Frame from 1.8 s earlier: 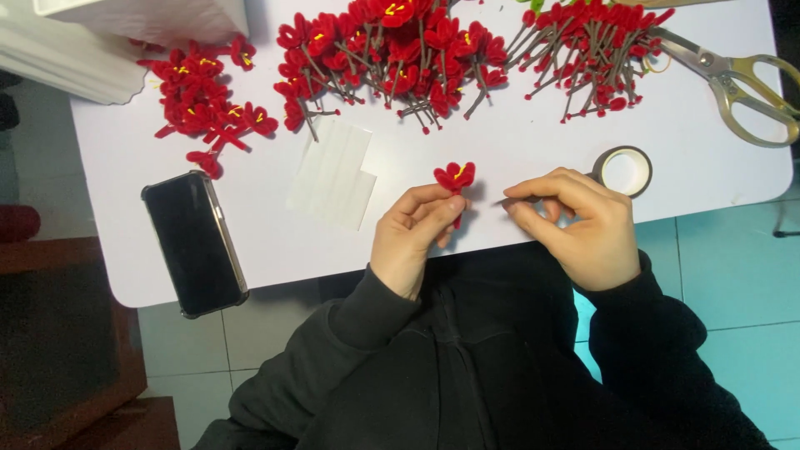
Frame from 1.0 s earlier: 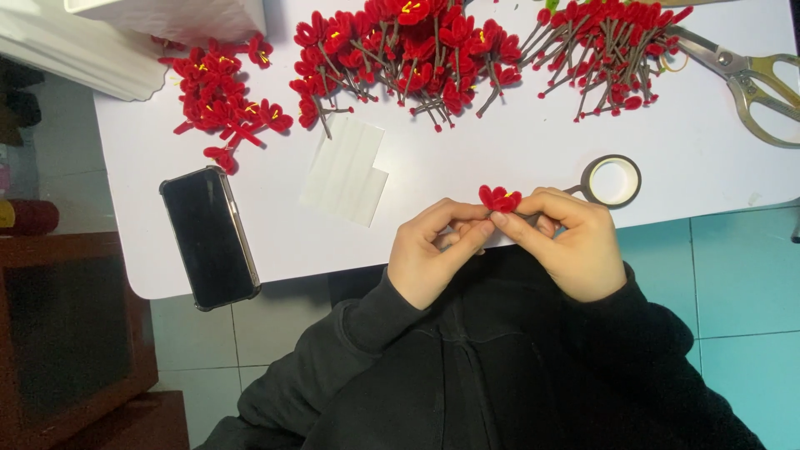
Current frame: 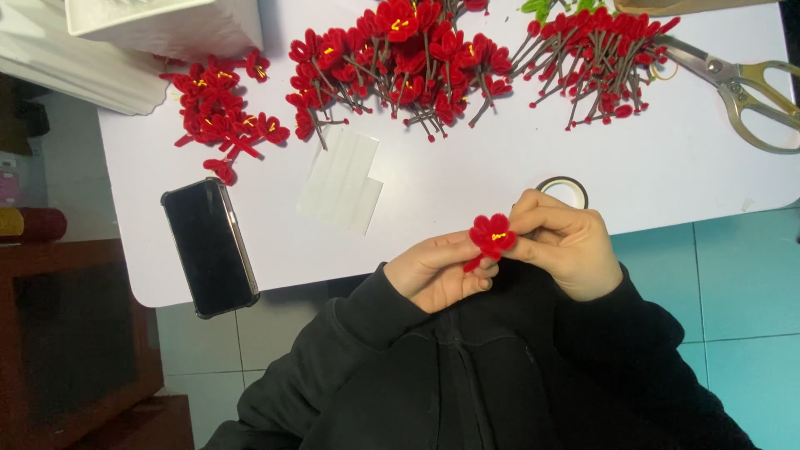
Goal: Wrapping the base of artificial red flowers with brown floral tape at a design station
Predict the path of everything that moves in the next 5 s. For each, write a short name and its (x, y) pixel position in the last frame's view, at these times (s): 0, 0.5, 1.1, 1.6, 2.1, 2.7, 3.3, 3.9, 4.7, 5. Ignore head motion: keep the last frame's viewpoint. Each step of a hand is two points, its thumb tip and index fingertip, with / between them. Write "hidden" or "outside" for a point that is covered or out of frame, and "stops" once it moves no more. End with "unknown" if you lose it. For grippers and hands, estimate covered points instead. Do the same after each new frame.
red artificial flower with yellow stamens: (492, 235) (489, 211) (431, 205) (401, 180) (451, 199) (455, 206) (481, 220) (490, 205) (487, 218) (488, 221)
roll of brown floral tape: (561, 198) (564, 201) (551, 204) (662, 165) (687, 159) stops
left hand: (484, 243)/(498, 247) (486, 235)/(476, 210) (442, 221)/(443, 216) (397, 196)/(413, 200) (444, 216)/(456, 211) (455, 221)/(467, 220) (474, 239)/(427, 163) (494, 233)/(477, 201) (481, 225)/(487, 221) (496, 243)/(487, 222)
right hand: (497, 244)/(500, 234) (489, 222)/(492, 216) (545, 203)/(536, 198) (642, 182)/(664, 183) (460, 228)/(462, 191) (477, 225)/(475, 220) (484, 243)/(479, 226) (500, 221)/(491, 200) (491, 240)/(492, 237) (498, 239)/(499, 228)

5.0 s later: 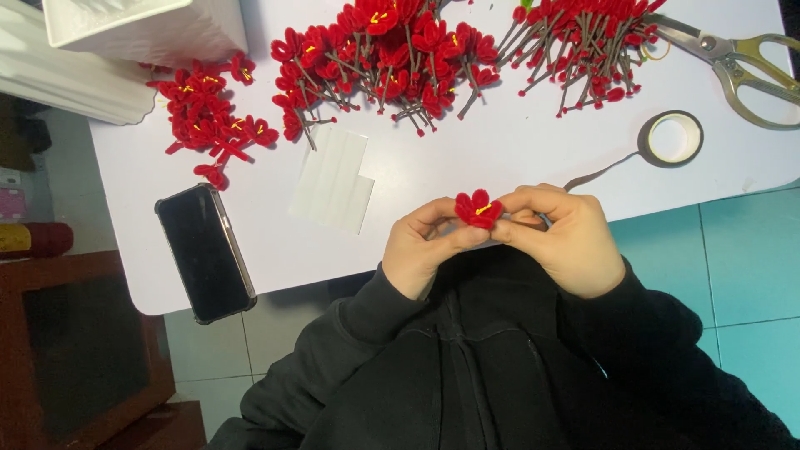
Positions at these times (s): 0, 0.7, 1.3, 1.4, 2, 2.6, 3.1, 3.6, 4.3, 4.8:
red artificial flower with yellow stamens: (478, 210) (475, 194) (492, 209) (483, 212) (471, 223) (482, 209) (477, 209) (486, 195) (501, 209) (492, 213)
left hand: (487, 232)/(477, 211) (467, 205)/(476, 207) (503, 240)/(484, 196) (503, 241)/(484, 204) (494, 240)/(496, 219) (501, 244)/(512, 200) (490, 226)/(497, 215) (499, 228)/(488, 205) (508, 244)/(504, 208) (501, 234)/(513, 230)
right hand: (488, 228)/(490, 216) (477, 221)/(476, 211) (495, 230)/(494, 219) (496, 233)/(494, 221) (492, 240)/(490, 235) (493, 240)/(495, 233) (485, 241)/(490, 241) (495, 229)/(498, 232) (494, 244)/(492, 241) (492, 250)/(492, 246)

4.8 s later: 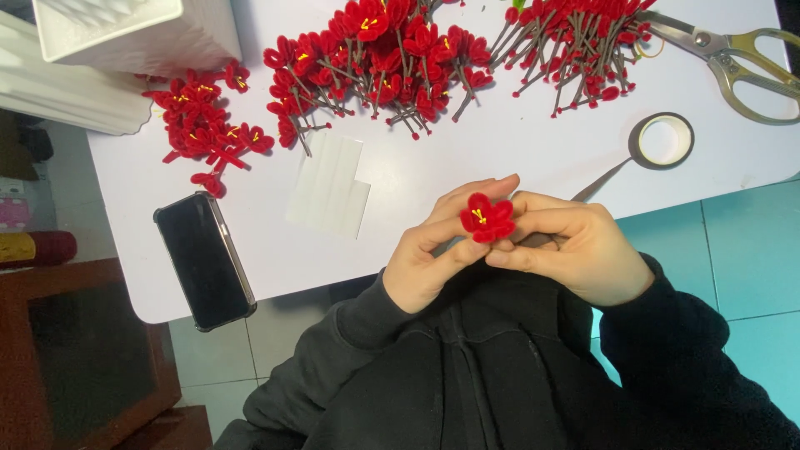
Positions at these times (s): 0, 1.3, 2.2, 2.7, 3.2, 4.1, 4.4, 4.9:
red artificial flower with yellow stamens: (486, 219) (476, 200) (461, 209) (482, 198) (485, 196) (466, 187) (475, 219) (474, 237)
left hand: (495, 240)/(507, 235) (482, 234)/(475, 216) (491, 231)/(473, 218) (495, 237)/(491, 207) (484, 226)/(494, 224) (477, 219)/(483, 219) (493, 274)/(489, 229) (494, 286)/(501, 208)
right hand: (487, 255)/(487, 251) (485, 254)/(499, 245) (481, 237)/(480, 237) (485, 244)/(482, 238) (488, 247)/(483, 249) (492, 239)/(501, 244) (491, 253)/(511, 260) (506, 271)/(502, 272)

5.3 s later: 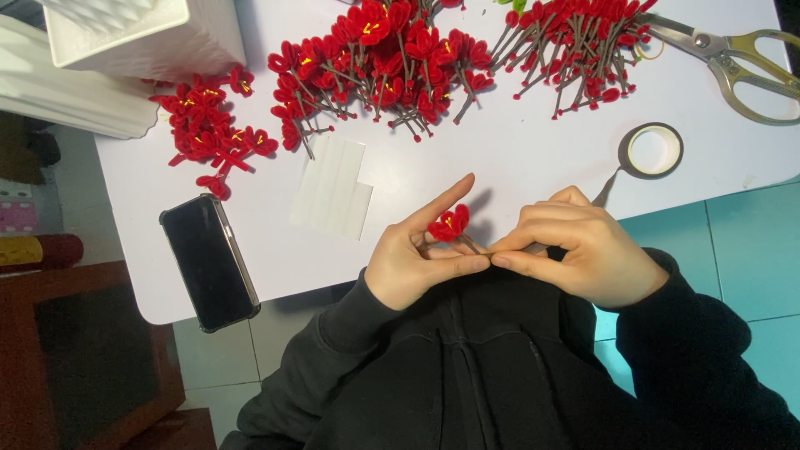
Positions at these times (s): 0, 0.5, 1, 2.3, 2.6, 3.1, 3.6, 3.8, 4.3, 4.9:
red artificial flower with yellow stamens: (450, 225) (450, 197) (424, 188) (466, 204) (464, 216) (452, 227) (453, 221) (453, 226) (463, 217) (325, 86)
roll of brown floral tape: (650, 150) (645, 156) (637, 160) stops
left hand: (485, 266)/(472, 179) (485, 241)/(443, 151) (459, 238)/(402, 155) (462, 239)/(418, 167) (456, 239)/(413, 168) (456, 240)/(410, 165) (458, 241)/(412, 166) (460, 243)/(415, 167) (470, 259)/(451, 200) (349, 108)/(294, 78)
right hand: (498, 263)/(494, 259) (494, 225)/(502, 236) (502, 192)/(486, 178) (433, 230)/(461, 224) (435, 237)/(452, 236) (436, 252)/(458, 247) (421, 258)/(424, 200) (437, 246)/(467, 244) (444, 215)/(482, 227) (455, 219)/(468, 159)

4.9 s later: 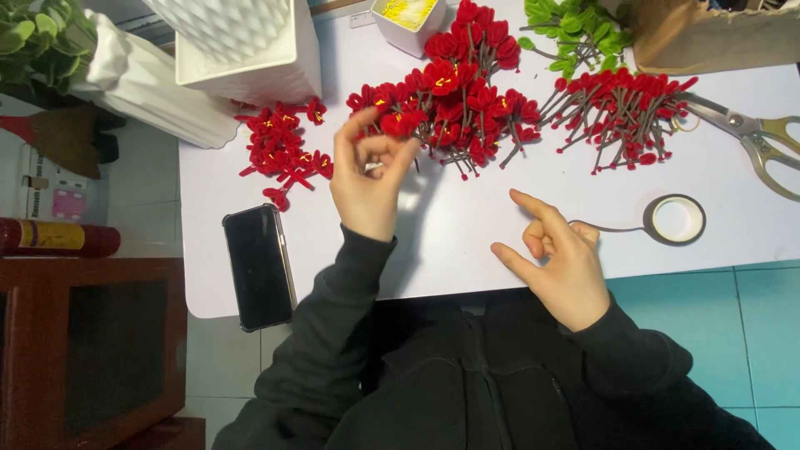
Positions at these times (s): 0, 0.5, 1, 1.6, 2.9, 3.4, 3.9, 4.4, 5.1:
red artificial flower with yellow stamens: hidden hidden hidden (270, 146) (504, 226) (519, 237) (515, 239) (518, 238) (525, 247)
left hand: (417, 143)/(375, 113) (337, 107)/(353, 138) (308, 184)/(290, 157) (280, 158)/(268, 155) (501, 247)/(485, 224) (517, 258)/(501, 229) (503, 247)/(482, 222) (508, 251)/(476, 208) (512, 255)/(504, 242)
right hand: (498, 251)/(516, 198) (502, 239)/(511, 199) (493, 235)/(498, 200) (530, 207)/(511, 184) (508, 254)/(513, 247) (518, 255)/(529, 247) (523, 253)/(531, 245) (515, 256)/(523, 247) (515, 264)/(522, 254)

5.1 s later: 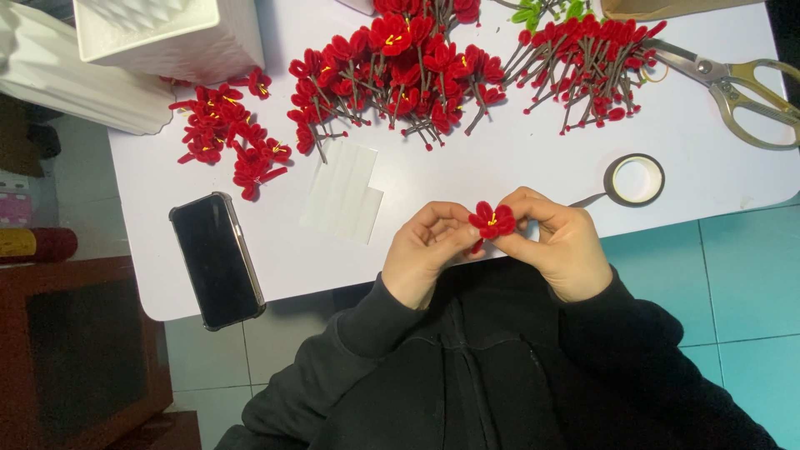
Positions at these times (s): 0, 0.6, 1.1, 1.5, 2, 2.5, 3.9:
red artificial flower with yellow stamens: (492, 221) (485, 223) (470, 239) (468, 219) (460, 221) (471, 217) (456, 192)
left hand: (479, 231)/(472, 217) (492, 246)/(478, 225) (489, 256)/(489, 245) (478, 229)/(476, 218) (474, 236)/(467, 221) (478, 230)/(468, 182) (456, 211)/(440, 187)
right hand: (483, 240)/(489, 229) (485, 239)/(499, 236) (492, 257)/(499, 248) (485, 239)/(489, 229) (482, 236)/(488, 230) (487, 239)/(485, 232) (490, 233)/(490, 226)

